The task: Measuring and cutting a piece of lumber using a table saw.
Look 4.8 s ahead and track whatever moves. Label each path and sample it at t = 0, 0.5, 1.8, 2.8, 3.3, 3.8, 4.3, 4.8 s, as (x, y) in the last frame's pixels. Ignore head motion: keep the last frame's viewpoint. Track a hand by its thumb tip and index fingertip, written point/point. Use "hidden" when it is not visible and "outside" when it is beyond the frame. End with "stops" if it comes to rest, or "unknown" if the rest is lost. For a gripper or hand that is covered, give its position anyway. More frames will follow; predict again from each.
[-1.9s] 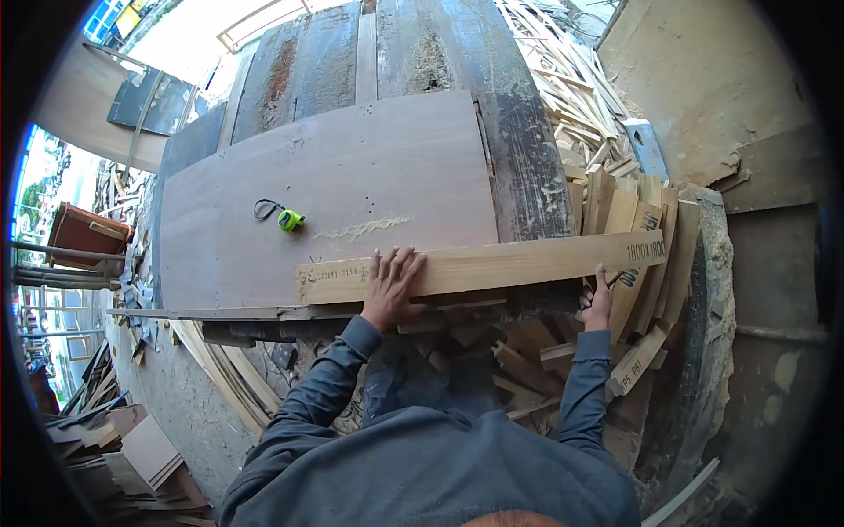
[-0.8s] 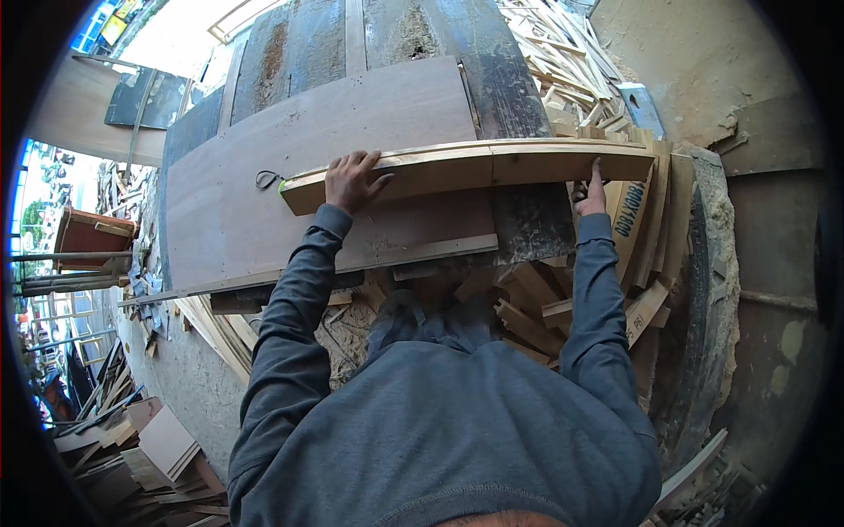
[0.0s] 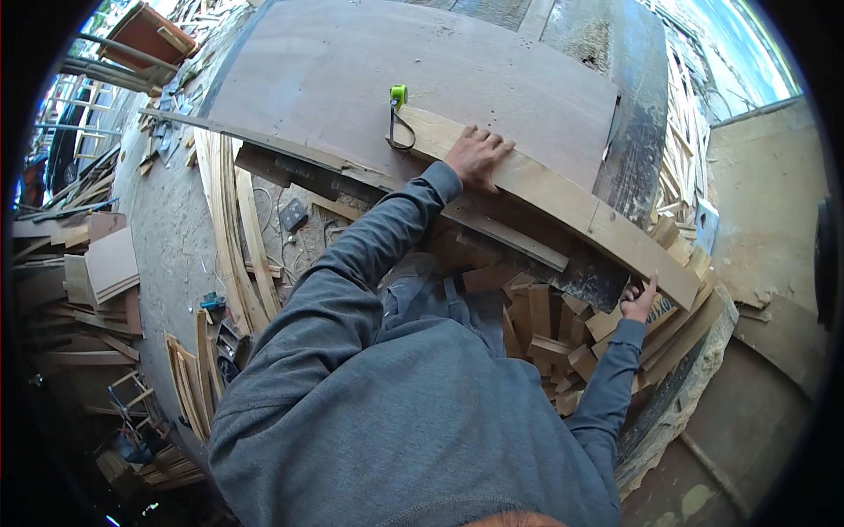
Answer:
thick wooden plank with printed markings: (554, 199) (545, 206) (561, 227) (587, 161) (591, 160) (590, 159) (593, 147) (596, 140)
black marker pen: (629, 292) (624, 301) hidden (656, 245) (660, 244) hidden hidden hidden
plywood saw sled with fence strip: (429, 92) (429, 92) (466, 109) (501, 46) (513, 48) (513, 46) (521, 35) (521, 27)
left hand: (495, 190)/(511, 143) (489, 204)/(502, 154) (472, 213)/(499, 163) (505, 152)/(540, 107) (519, 143)/(539, 103) (505, 153)/(542, 110) (507, 140)/(544, 100) (514, 132)/(549, 92)
right hand: (655, 270)/(643, 272) (652, 280)/(639, 281) (643, 287)/(623, 287) (656, 222)/(644, 231) (662, 222)/(648, 229) (667, 228)/(651, 233) (670, 218)/(658, 221) (672, 208)/(660, 212)

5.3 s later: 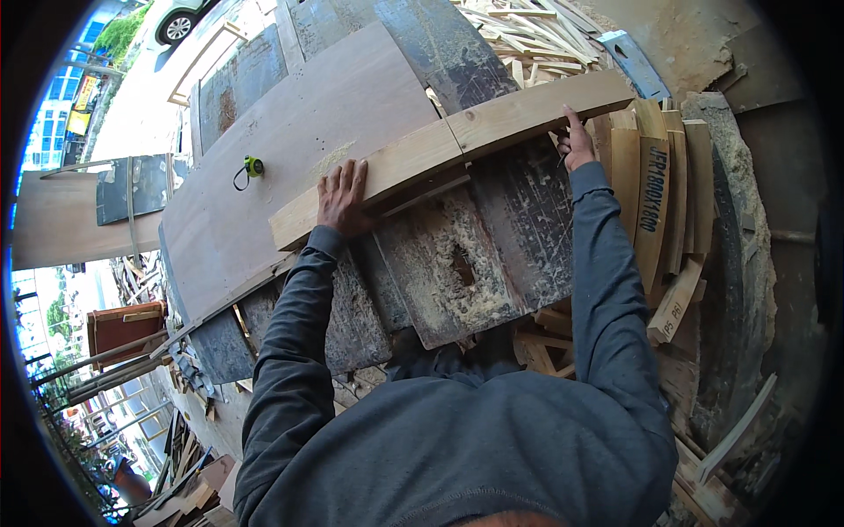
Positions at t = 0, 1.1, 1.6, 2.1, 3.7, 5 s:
thick wooden plank with printed markings: (438, 145) hidden (365, 151) (374, 151) (408, 271) (374, 323)
short wooden block: hidden (546, 96) (611, 173) (656, 264) hidden hidden
black marker pen: (561, 154) (562, 143) (626, 231) (643, 330) hidden hidden
plywood saw sled with fence strip: (287, 152) (285, 141) (275, 141) (280, 154) (295, 272) (300, 279)
right hand: (565, 104)/(564, 121) (568, 95)/(566, 104) (655, 184)/(642, 188) (687, 296)/(666, 301) unknown

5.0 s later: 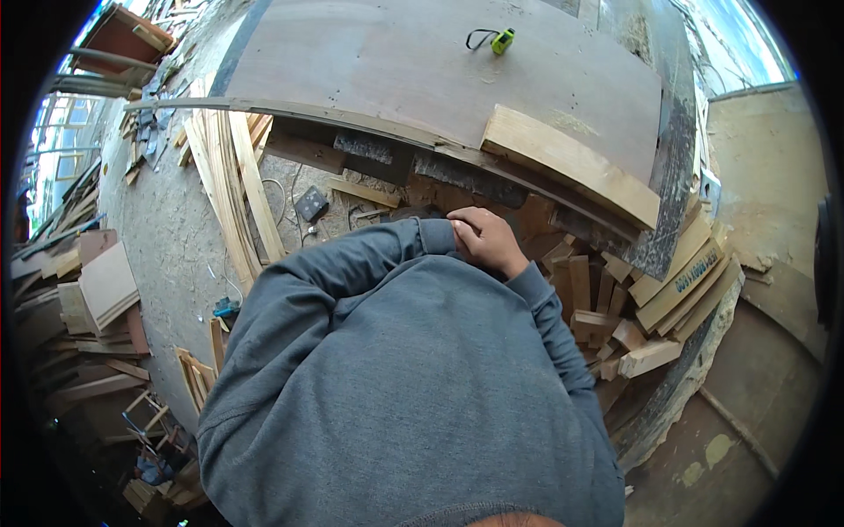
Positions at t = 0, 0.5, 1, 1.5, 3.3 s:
thick wooden plank with printed markings: (575, 163) (562, 158) (475, 155) (435, 285) hidden
left hand: (495, 258)/(499, 248) (459, 274)/(445, 261) (462, 287)/(456, 276) (412, 262)/(432, 259) (438, 340)/(418, 340)
right hand: (459, 227)/(454, 215) (570, 197)/(577, 150) (531, 215)/(529, 150) (449, 327)/(464, 284) (425, 200)/(428, 199)

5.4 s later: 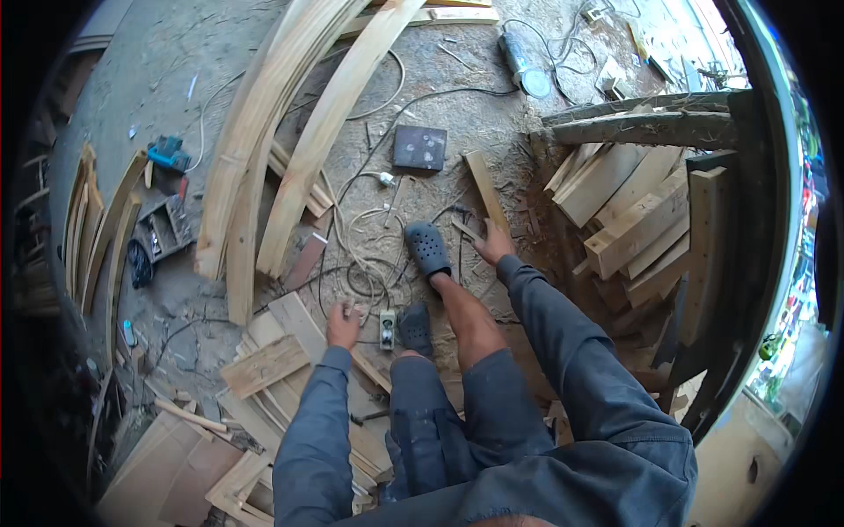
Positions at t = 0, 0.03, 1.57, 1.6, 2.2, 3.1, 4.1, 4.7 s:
long pale wooden plank: (323, 125) (323, 125) (494, 142) (502, 153) (570, 417) (506, 328) (495, 476) (609, 475)
left hand: (372, 315)/(362, 309) (356, 295)/(344, 288) (498, 325)/(430, 287) (499, 330)/(440, 295) (518, 507)/(548, 498) (522, 206)/(501, 214) (510, 478)/(540, 484) outside/(705, 504)
right hand: (480, 239)/(497, 218) (484, 245)/(505, 222) (465, 413)/(479, 365) (478, 416)/(481, 374) outside/(519, 518) outside outside outside

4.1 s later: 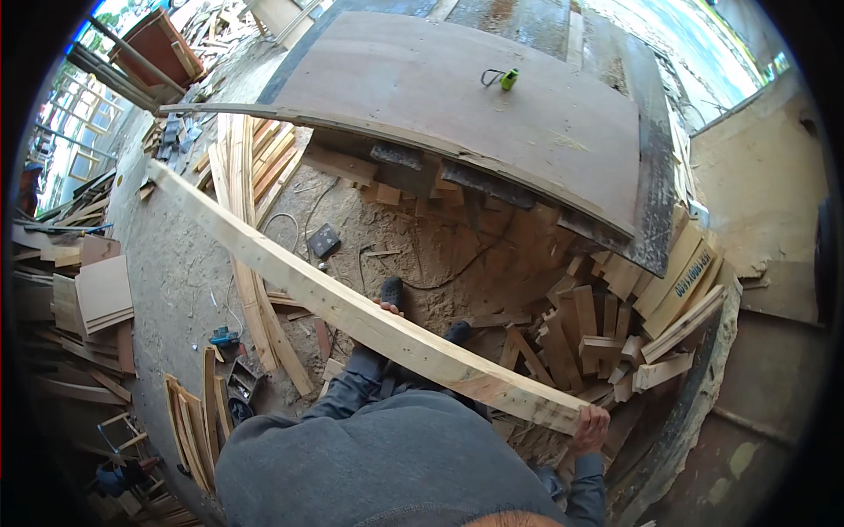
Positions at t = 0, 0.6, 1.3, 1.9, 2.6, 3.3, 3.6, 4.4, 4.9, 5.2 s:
long pale wooden plank: (363, 319) (447, 267) (467, 169) (471, 170) (486, 164) (512, 170) stops
green tape measure: (508, 79) (508, 79) (508, 79) (508, 79) (508, 79) (516, 94) (604, 156) (574, 181) (541, 141) (536, 139)
black marker pen: hidden hidden hidden hidden hidden hidden hidden (688, 218) (690, 234) (691, 241)
left hand: (355, 308)/(375, 301) (284, 247)/(322, 210) (372, 107)/(395, 112) (412, 107)/(417, 128) (440, 111)/(415, 115) (523, 99)/(512, 96) (600, 151)/(599, 159) (584, 188)/(563, 186) (549, 148)/(533, 146) (543, 146)/(529, 144)
right hand: (580, 417)/(585, 404) (632, 319)/(637, 289) (601, 202)/(601, 164) (587, 212)/(592, 170) (597, 194)/(616, 162) unknown

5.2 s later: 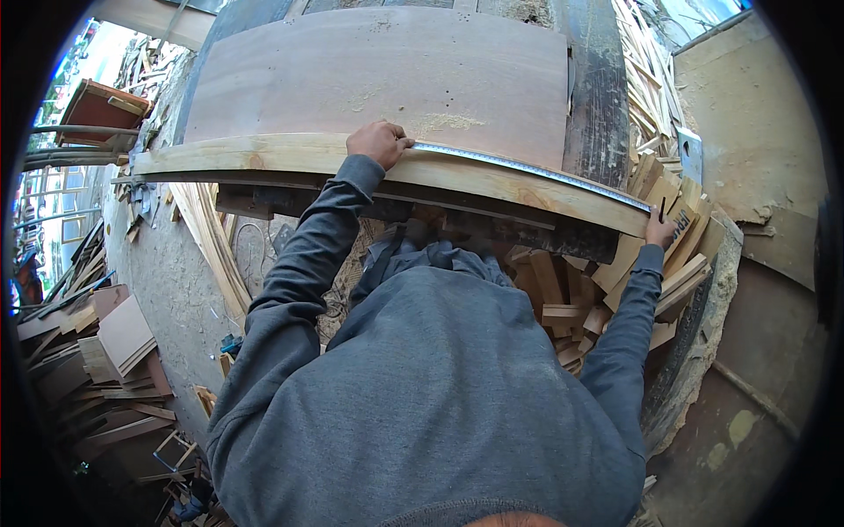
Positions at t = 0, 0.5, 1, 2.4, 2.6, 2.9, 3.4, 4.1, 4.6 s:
long pale wooden plank: (409, 163) (409, 163) (409, 163) (409, 163) (409, 163) (409, 163) (409, 163) (455, 162) (469, 164)
green tape measure: (396, 141) (399, 141) (397, 140) (440, 180) (421, 164) (357, 138) (260, 107) stops
black marker pen: (662, 211) (556, 192) (518, 158) (780, 252) hidden hidden hidden hidden hidden
left hand: (413, 142)/(401, 141) (414, 143)/(402, 141) (414, 143)/(402, 141) (466, 189)/(447, 173) (450, 171)/(439, 160) (380, 134)/(372, 129) (314, 147)/(318, 109) (382, 177)/(398, 129) (382, 176)/(398, 129)
right hand: (656, 206)/(659, 214) (560, 173)/(539, 172) (492, 152)/(495, 149) (784, 275)/(781, 245) unknown

